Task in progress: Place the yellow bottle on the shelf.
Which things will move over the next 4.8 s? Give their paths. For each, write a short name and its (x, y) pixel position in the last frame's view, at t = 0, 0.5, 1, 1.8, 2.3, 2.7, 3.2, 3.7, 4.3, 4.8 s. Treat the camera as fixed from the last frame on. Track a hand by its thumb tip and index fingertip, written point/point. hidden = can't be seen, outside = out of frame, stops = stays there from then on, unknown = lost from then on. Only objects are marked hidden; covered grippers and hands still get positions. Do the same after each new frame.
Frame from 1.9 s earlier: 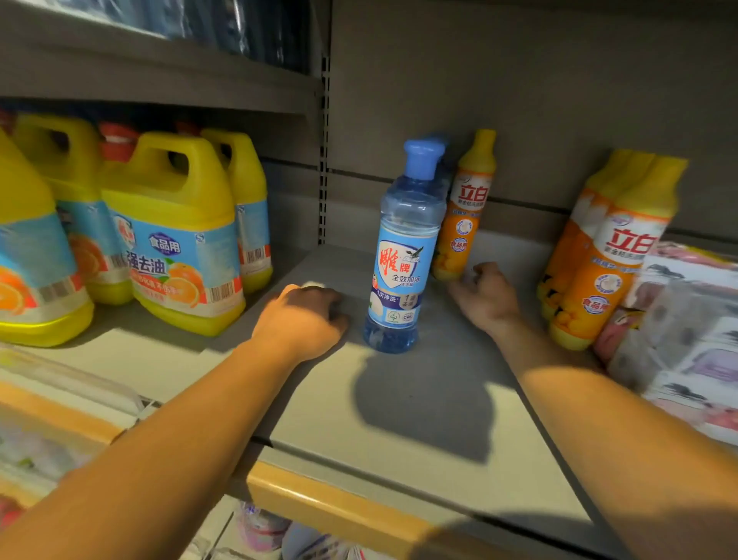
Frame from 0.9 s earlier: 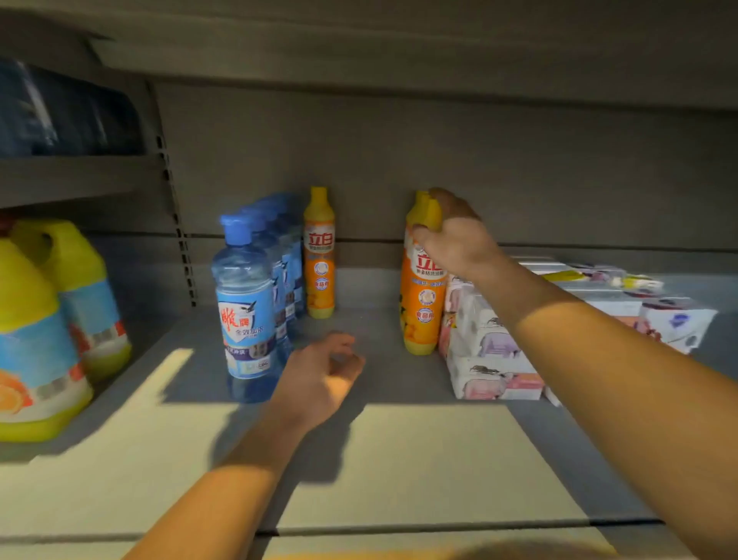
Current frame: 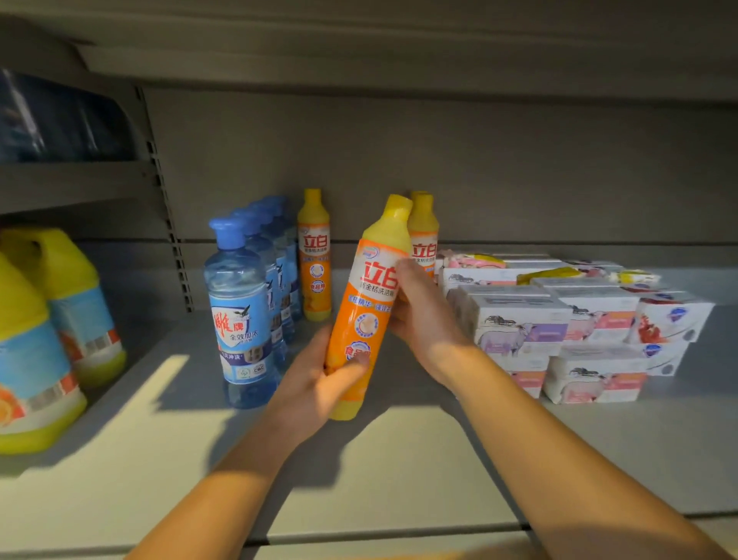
yellow dish soap bottle with orange label: (368, 307) (362, 363) (379, 324) (370, 325) (364, 338) (377, 316) (361, 307) (351, 307) (318, 274) (308, 263)
left hand: (366, 357)/(364, 328) (364, 361)/(381, 394) (368, 372)/(365, 345) (357, 359)/(367, 351) (347, 352)/(376, 360) (384, 376)/(363, 341) (367, 377)/(355, 351) (223, 444)/(213, 443) (199, 394)/(197, 385) (198, 394)/(200, 379)
right hand: (395, 259)/(374, 257) (375, 313)/(369, 322) (384, 289)/(397, 280) (393, 286)/(400, 270) (388, 291)/(394, 269) (380, 286)/(412, 241) (350, 311)/(381, 262) (346, 358)/(362, 319) (309, 325)/(331, 286) (304, 311)/(323, 284)

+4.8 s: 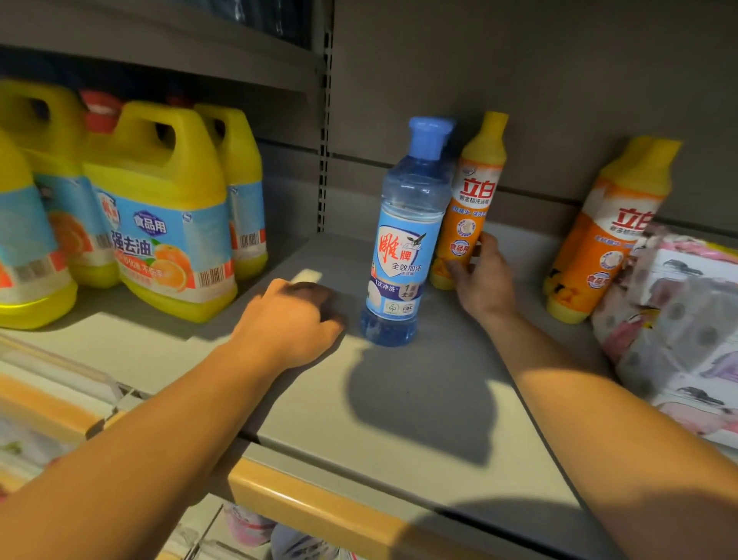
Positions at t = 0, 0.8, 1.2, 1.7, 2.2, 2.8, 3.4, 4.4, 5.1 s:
yellow dish soap bottle with orange label: (613, 234) (613, 234) (604, 246) (596, 240) (539, 259) (512, 333) (508, 342) (558, 278) (521, 327)
left hand: (335, 315)/(333, 301) (335, 304)/(340, 304) (506, 301)/(511, 291) (510, 313)/(508, 298) (564, 337)/(532, 284) (556, 362)/(542, 348) (551, 356)/(539, 347) (563, 351)/(552, 303) (538, 310)/(583, 387)
right hand: (446, 259)/(472, 234) (484, 272)/(500, 253) (628, 190)/(639, 169) (634, 167)/(651, 134) (618, 121)/(635, 109) (571, 275)/(546, 273) (561, 269)/(548, 284) (602, 244)/(647, 213) (579, 265)/(565, 271)

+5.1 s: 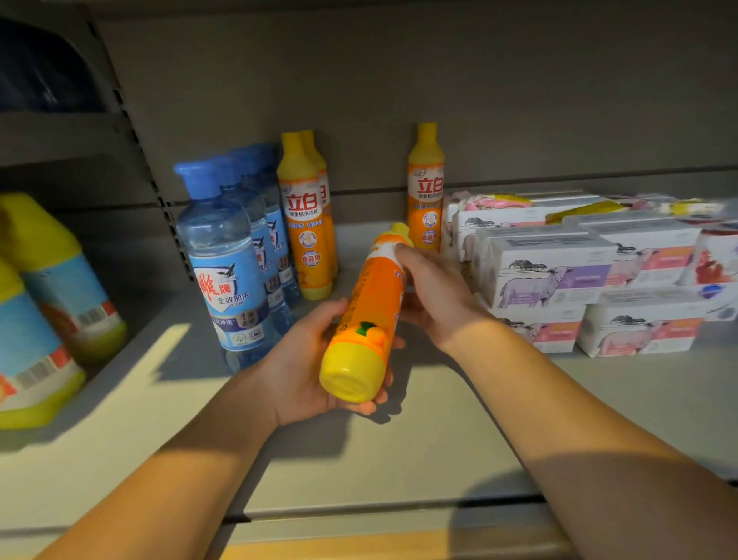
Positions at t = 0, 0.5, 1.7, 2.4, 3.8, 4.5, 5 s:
yellow dish soap bottle with orange label: (369, 314) (380, 263) (325, 245) (296, 231) stops
yellow dish soap bottle with orange label: (426, 194) (426, 194) (426, 194) (426, 194) (421, 202) (394, 226) (362, 301)
left hand: (353, 299)/(408, 351) (388, 342)/(379, 294) (296, 408)/(291, 379) (289, 413)/(289, 392) (382, 339)/(373, 310) (381, 317)/(362, 283) (353, 331)/(365, 337)
right hand: (395, 246)/(391, 253) (373, 220)/(408, 179) (326, 303)/(347, 264) (301, 284)/(320, 249) (411, 155)/(421, 121) (396, 136)/(401, 119) (381, 206)/(380, 215)

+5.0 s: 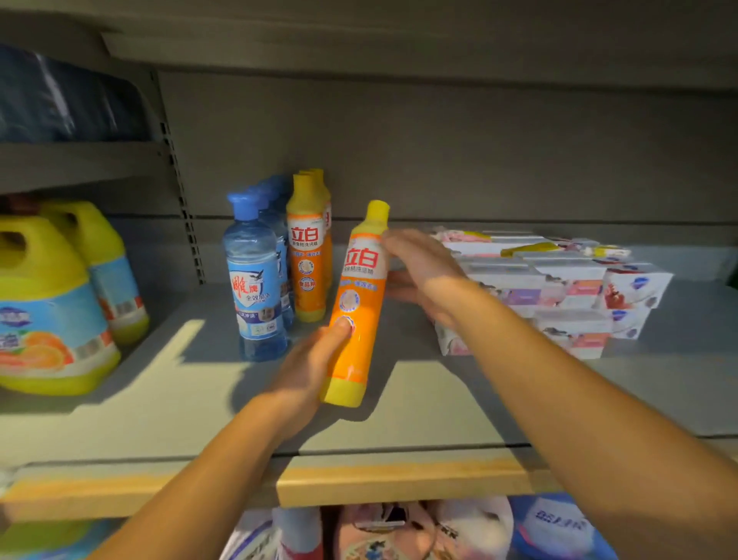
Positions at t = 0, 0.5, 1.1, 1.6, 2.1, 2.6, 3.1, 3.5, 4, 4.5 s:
yellow dish soap bottle with orange label: (359, 305) (352, 343) (373, 294) (353, 306) (371, 297) (360, 292) (357, 298) (320, 275) (307, 258) (304, 255)
left hand: (355, 322)/(360, 330) (350, 339)/(362, 349) (373, 367)/(335, 326) (315, 329)/(345, 341) (363, 360)/(363, 343) (351, 348)/(356, 340) (269, 410)/(256, 413) (271, 410)/(257, 399) (268, 412)/(254, 399) (268, 412)/(257, 392)
right hand: (378, 236)/(376, 242) (368, 296)/(365, 305) (387, 270)/(425, 240) (391, 275)/(381, 264) (385, 274)/(399, 242) (359, 325)/(359, 278) (350, 367)/(366, 322) (313, 333)/(334, 298) (300, 330)/(320, 305) (292, 324)/(317, 306)

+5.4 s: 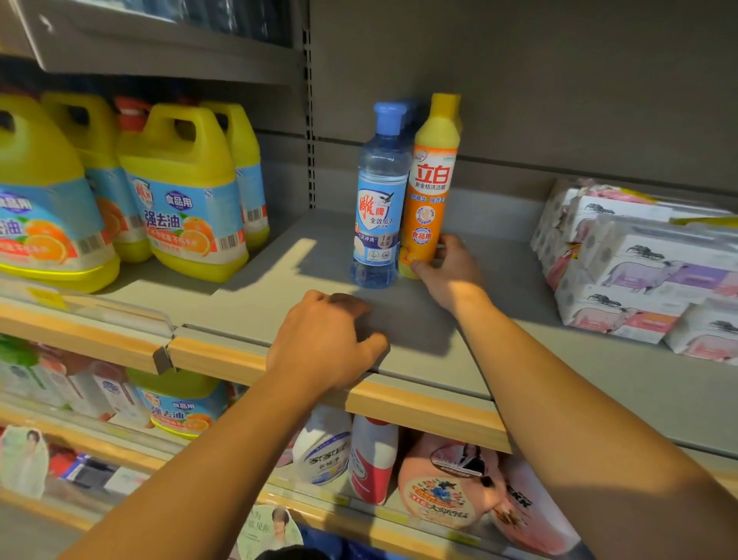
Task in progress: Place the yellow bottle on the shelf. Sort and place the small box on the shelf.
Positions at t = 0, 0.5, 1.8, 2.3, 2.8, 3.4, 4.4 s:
small white and purple soap box: (660, 260) (660, 260) (576, 282) (503, 266) (519, 255) (505, 276) (489, 285)
left hand: (381, 334)/(365, 318) (400, 316)/(400, 287) (543, 251)/(550, 243) (490, 247)/(488, 251) (490, 236)/(488, 255) (487, 257)/(486, 255) (439, 299)/(442, 273)
right hand: (409, 259)/(433, 237) (495, 288)/(503, 265) (577, 292)/(594, 247) (519, 282)/(541, 223) (539, 247)/(531, 257) (518, 281)/(522, 251) (501, 298)/(508, 258)

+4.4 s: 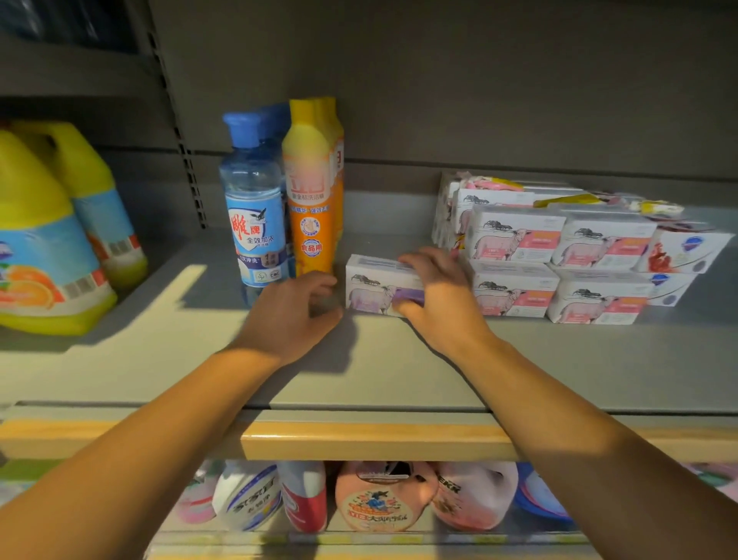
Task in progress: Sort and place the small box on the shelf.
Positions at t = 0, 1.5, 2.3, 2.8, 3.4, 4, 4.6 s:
small white and purple soap box: (386, 288) (364, 222) (374, 224) stops
small white and pink soap box: (513, 291) (513, 291) (494, 280) (496, 298) (403, 295) (416, 287) (409, 285)
left hand: (337, 311)/(338, 283) (338, 325)/(345, 302) (376, 318)/(371, 300) (425, 329)/(418, 311) (387, 283)/(386, 281) (386, 271)/(393, 272) (371, 262)/(387, 286)
right hand: (399, 298)/(400, 258) (379, 223)/(374, 201) (469, 284)/(467, 255) (504, 308)/(501, 271) (411, 325)/(425, 268) (456, 268)/(431, 288) (438, 291)/(434, 271)

